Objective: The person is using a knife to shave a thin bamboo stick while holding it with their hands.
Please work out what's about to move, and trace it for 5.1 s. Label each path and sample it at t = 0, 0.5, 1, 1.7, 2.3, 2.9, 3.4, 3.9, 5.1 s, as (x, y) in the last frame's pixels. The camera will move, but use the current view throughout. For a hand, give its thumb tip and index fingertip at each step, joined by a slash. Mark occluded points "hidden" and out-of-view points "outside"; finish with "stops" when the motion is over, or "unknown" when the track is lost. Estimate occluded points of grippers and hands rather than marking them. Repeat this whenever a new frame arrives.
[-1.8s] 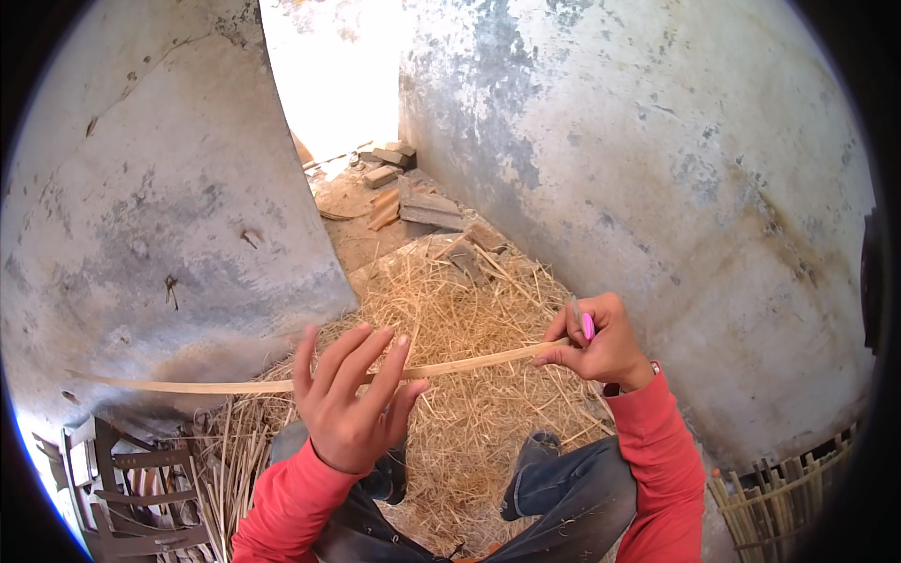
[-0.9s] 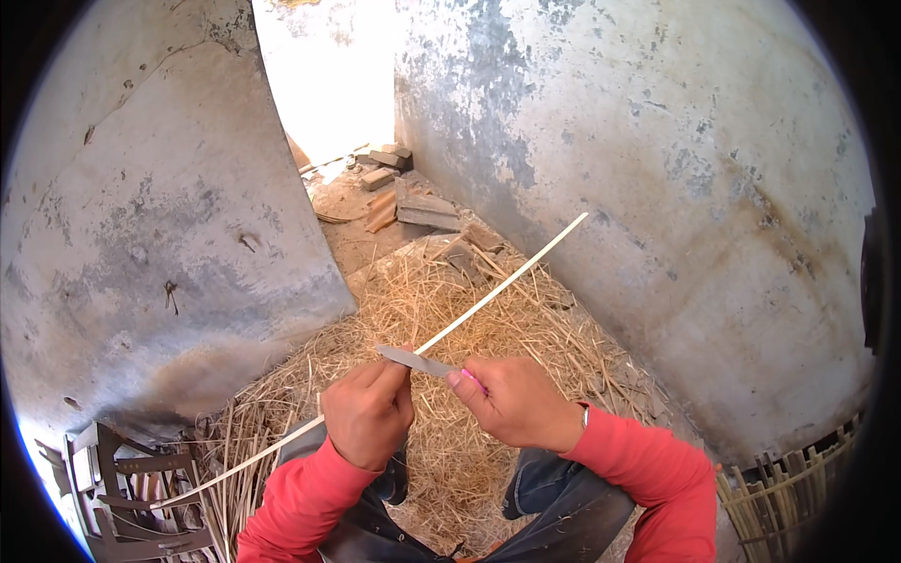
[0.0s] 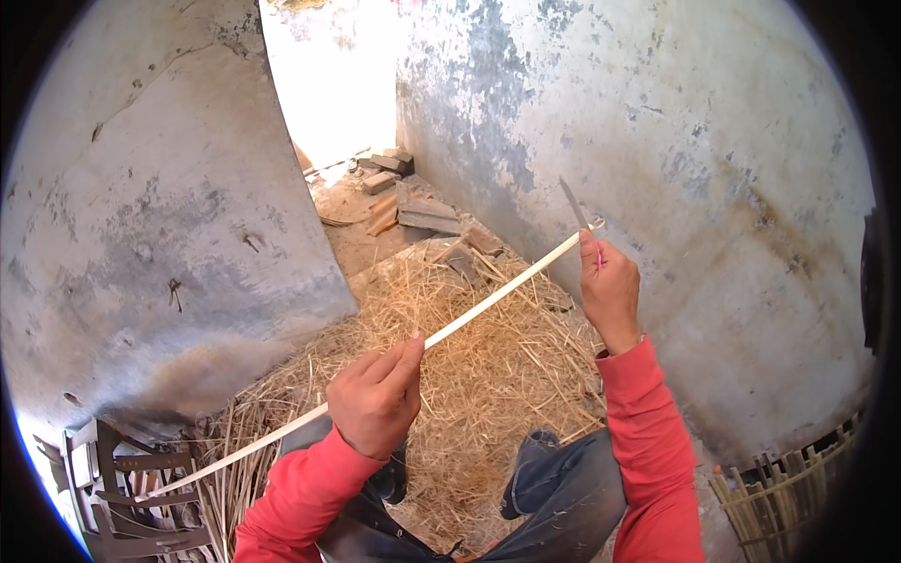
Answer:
thin bamboo stick: (427, 342) (413, 358) (421, 363) (400, 369) stops
knife with pink handle: (587, 229) (651, 243) (627, 247) (591, 242) (485, 299) (619, 232) (565, 250) (476, 298) (450, 313)
left hand: (406, 359)/(420, 340) (399, 369)/(409, 352) (415, 376)/(410, 369) (392, 382)/(387, 380) (404, 382)/(399, 382) (385, 377)/(384, 378) (388, 382)/(388, 383) (396, 379)/(394, 378) (398, 383)/(395, 381)
right hand: (584, 233)/(591, 266) (619, 229)/(622, 249) (586, 263)/(601, 272) (596, 259)/(582, 288) (507, 313)/(511, 333) (615, 253)/(600, 286) (570, 273)/(566, 293) (493, 313)/(500, 331) (462, 327)/(468, 340)

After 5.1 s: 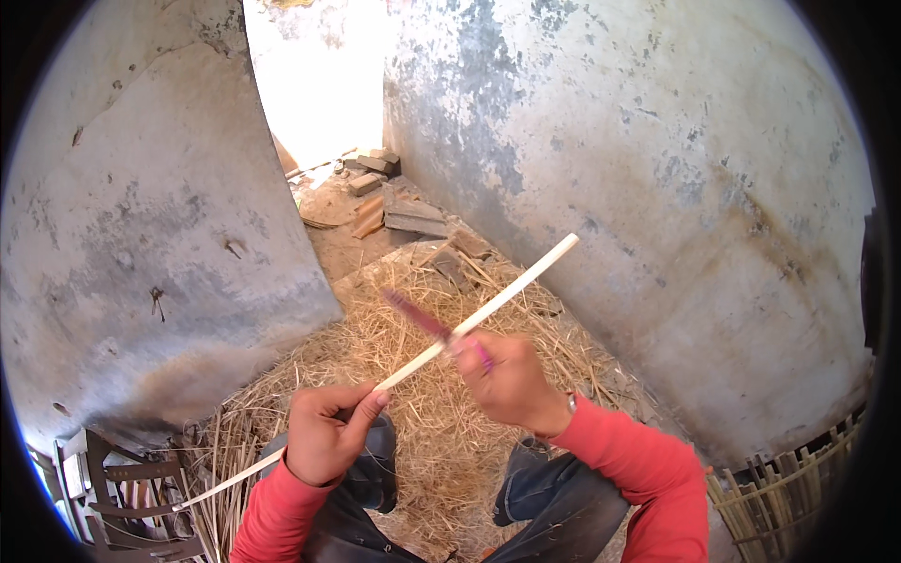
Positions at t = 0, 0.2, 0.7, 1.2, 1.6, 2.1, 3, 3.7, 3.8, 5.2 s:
knife with pink handle: (438, 329) (538, 249) (479, 292) (460, 309) (430, 329) (551, 245) (555, 238) (459, 320) (446, 331) hidden
left hand: (385, 401)/(381, 398) (377, 393)/(373, 390) (389, 392)/(382, 389) (384, 392)/(379, 390) (389, 391)/(385, 389) (388, 391)/(382, 387) (388, 391)/(380, 390) (375, 389)/(371, 388) (378, 388)/(373, 387) (360, 395)/(361, 399)
right hand: (451, 345)/(457, 356) (540, 273)/(534, 301) (493, 308)/(495, 332) (471, 325)/(478, 352) (444, 347)/(448, 368) (552, 266)/(545, 293) (552, 263)/(545, 288) (471, 341)/(490, 348) (462, 350)/(482, 357) (573, 260)/(573, 294)

